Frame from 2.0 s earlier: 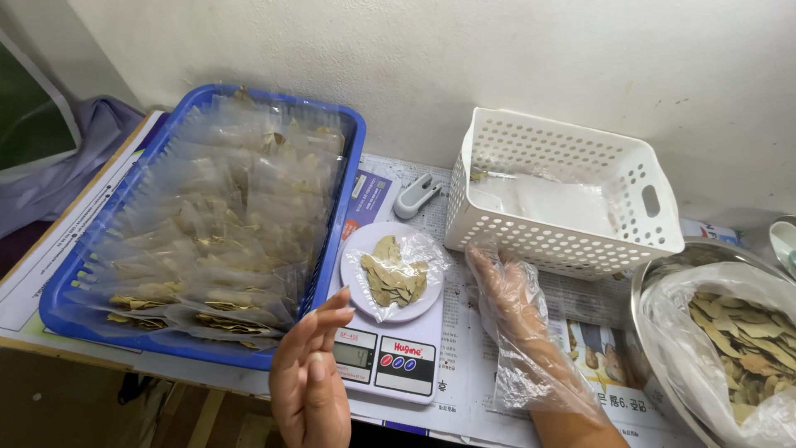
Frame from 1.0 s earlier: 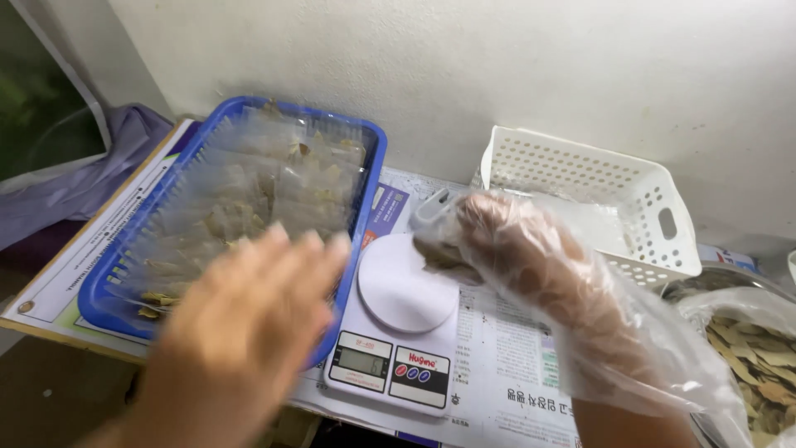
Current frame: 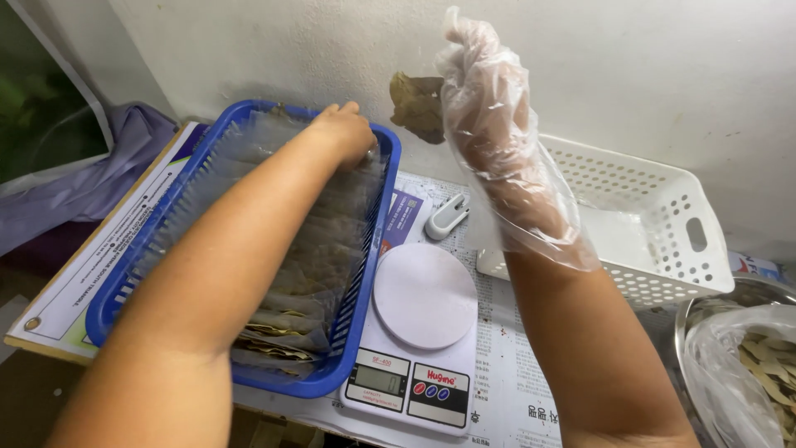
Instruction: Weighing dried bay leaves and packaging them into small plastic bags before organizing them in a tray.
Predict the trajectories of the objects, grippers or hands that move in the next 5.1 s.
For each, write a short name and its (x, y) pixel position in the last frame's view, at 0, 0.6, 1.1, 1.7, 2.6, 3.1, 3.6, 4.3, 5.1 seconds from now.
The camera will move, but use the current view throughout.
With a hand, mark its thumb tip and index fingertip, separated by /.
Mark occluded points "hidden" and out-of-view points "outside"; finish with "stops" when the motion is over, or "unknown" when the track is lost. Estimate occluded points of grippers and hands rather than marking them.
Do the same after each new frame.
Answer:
small clear plastic bag for bay leaves: hidden hidden hidden hidden (755, 206) (636, 311) (627, 354) (598, 321) (673, 340)
left hand: (360, 161)/(363, 158) (333, 160)/(343, 151) (360, 159)/(359, 143) (574, 216)/(576, 204) (717, 263)/(730, 238) (657, 332)/(649, 304) (633, 389)/(610, 364) (582, 312)/(573, 317) (639, 318)/(628, 322)
right hand: (467, 56)/(454, 21) (358, 137)/(350, 119) (598, 177)/(592, 140) (598, 417)/(603, 389) (679, 343)/(650, 329) (686, 344)/(679, 343) (702, 386)/(671, 416) (705, 332)/(698, 335) (745, 362)/(744, 341)

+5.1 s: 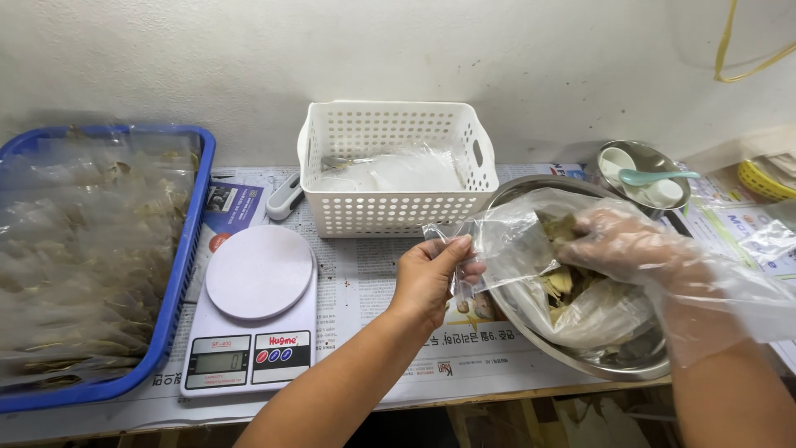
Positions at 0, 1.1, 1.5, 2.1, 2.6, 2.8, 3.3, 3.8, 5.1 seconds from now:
small clear plastic bag for bay leaves: (498, 249) (516, 244) (519, 241) (528, 251) (528, 253) (534, 254) (520, 246) (508, 245) (456, 264)
handful of dried bay leaves: hidden (597, 198) (570, 210) (584, 205) (578, 208) (559, 237) hidden hidden hidden
left hand: (466, 238)/(462, 245) (490, 231)/(491, 239) (499, 232)/(498, 238) (504, 244)/(502, 248) (506, 239)/(513, 250) (514, 241)/(518, 245) (498, 245)/(496, 228) (480, 242)/(477, 231) (450, 260)/(435, 248)
right hand: (550, 249)/(563, 233) (632, 209)/(618, 190) (570, 217)/(577, 203) (585, 214)/(578, 206) (581, 221)/(575, 203) (564, 238)/(584, 239) (595, 204)/(563, 217) (590, 212)/(579, 216) (560, 261)/(557, 254)

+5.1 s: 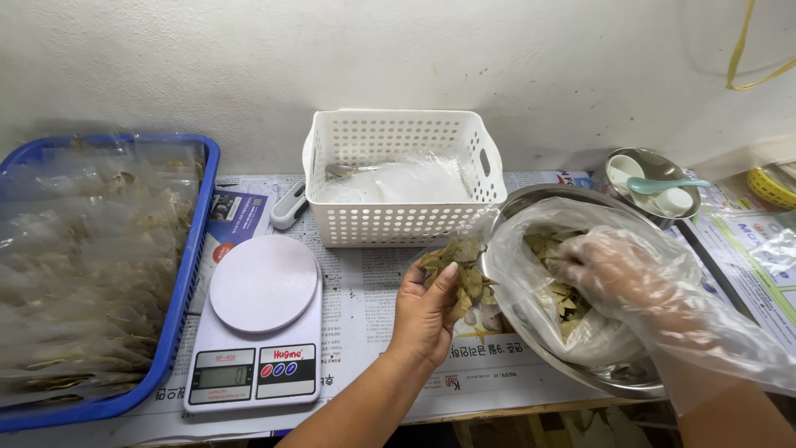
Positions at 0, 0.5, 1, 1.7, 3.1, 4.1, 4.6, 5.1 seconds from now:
small clear plastic bag for bay leaves: (460, 271) (511, 265) (519, 252) (500, 270) (462, 263) (495, 271) (510, 275) (514, 288)
left hand: (454, 267)/(439, 254) (491, 255)/(478, 244) (493, 248)/(487, 243) (507, 277)/(491, 255) (463, 259)/(443, 241) (496, 271)/(480, 255) (514, 278)/(503, 255) (527, 300)/(513, 269)
right hand: (566, 269)/(562, 262) (602, 218)/(608, 205) (574, 215)/(571, 213) (580, 255)/(555, 245) (587, 293)/(566, 293) (561, 245)/(559, 242) (555, 230)/(551, 227) (538, 240)/(550, 235)

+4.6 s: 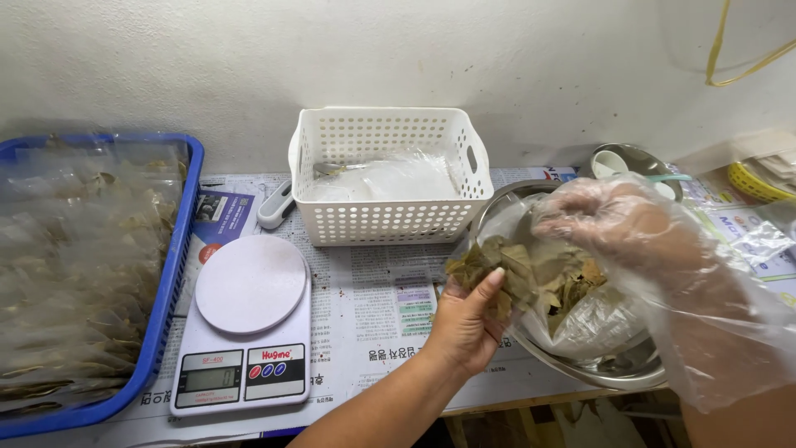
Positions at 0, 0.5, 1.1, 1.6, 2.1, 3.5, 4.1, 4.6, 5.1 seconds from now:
small clear plastic bag for bay leaves: (498, 271) (502, 283) (450, 263) (450, 267) (465, 279) (488, 272) (474, 274) (493, 281) (483, 270)
left hand: (502, 274)/(491, 251) (515, 295)/(501, 265) (462, 267)/(452, 246) (457, 269)/(447, 250) (468, 278)/(461, 265) (491, 276)/(480, 262) (478, 272)/(465, 253) (498, 284)/(485, 263) (485, 267)/(472, 248)
right hand: (540, 226)/(538, 222) (524, 235)/(536, 231) (548, 255)/(545, 239) (554, 268)/(552, 261) (581, 251)/(568, 235) (544, 235)/(563, 246) (567, 221)/(568, 246) (560, 240)/(571, 254) (589, 194)/(560, 187)

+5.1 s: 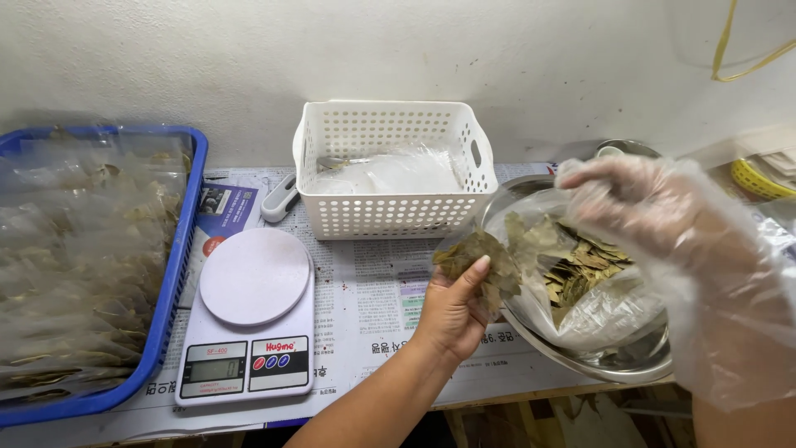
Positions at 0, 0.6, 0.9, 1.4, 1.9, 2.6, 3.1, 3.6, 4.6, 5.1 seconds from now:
small clear plastic bag for bay leaves: (485, 265) (361, 258) (268, 245) (268, 267) (268, 267) (258, 258) (230, 352) (144, 122) (173, 177) hidden
left hand: (487, 262)/(474, 243) (363, 268)/(350, 246) (41, 442)/outside outside (12, 432)/outside (307, 362)/(266, 302) (163, 361)/(137, 311) (199, 216)/(188, 166) (188, 199)/(168, 173) (287, 105)/(311, 97)
right hand: (592, 189)/(563, 183) (381, 228)/(381, 193) (313, 212)/(305, 212) (325, 243)/(353, 241) (344, 239)/(360, 245) (291, 258)/(309, 267) (248, 325)/(279, 322) (170, 104)/(176, 108) (191, 143)/(206, 122) (393, 258)/(409, 269)

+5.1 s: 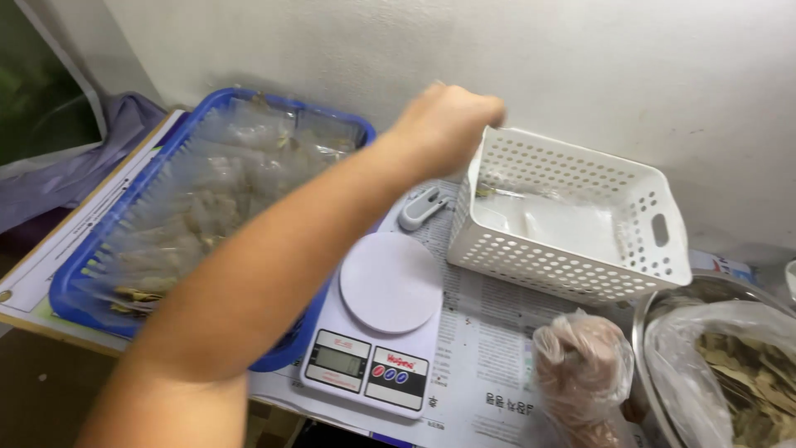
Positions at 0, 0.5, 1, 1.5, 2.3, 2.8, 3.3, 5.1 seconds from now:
small clear plastic bag: hidden hidden (579, 189) (571, 253) (552, 401) (558, 332) (614, 343) (695, 346)
left hand: (468, 133)/(490, 130) (537, 221)/(540, 197) (546, 184)/(545, 193) (594, 341)/(611, 346) (531, 358)/(529, 356) (514, 309)/(513, 317) (574, 316)/(563, 316) (652, 318)/(654, 298)
right hand: (552, 326)/(554, 337) (586, 443)/(563, 436) (603, 337)/(591, 320) (575, 357)/(592, 330) (667, 402)/(602, 404) (706, 363)/(708, 346) (700, 360)/(693, 350) outside/(772, 367)

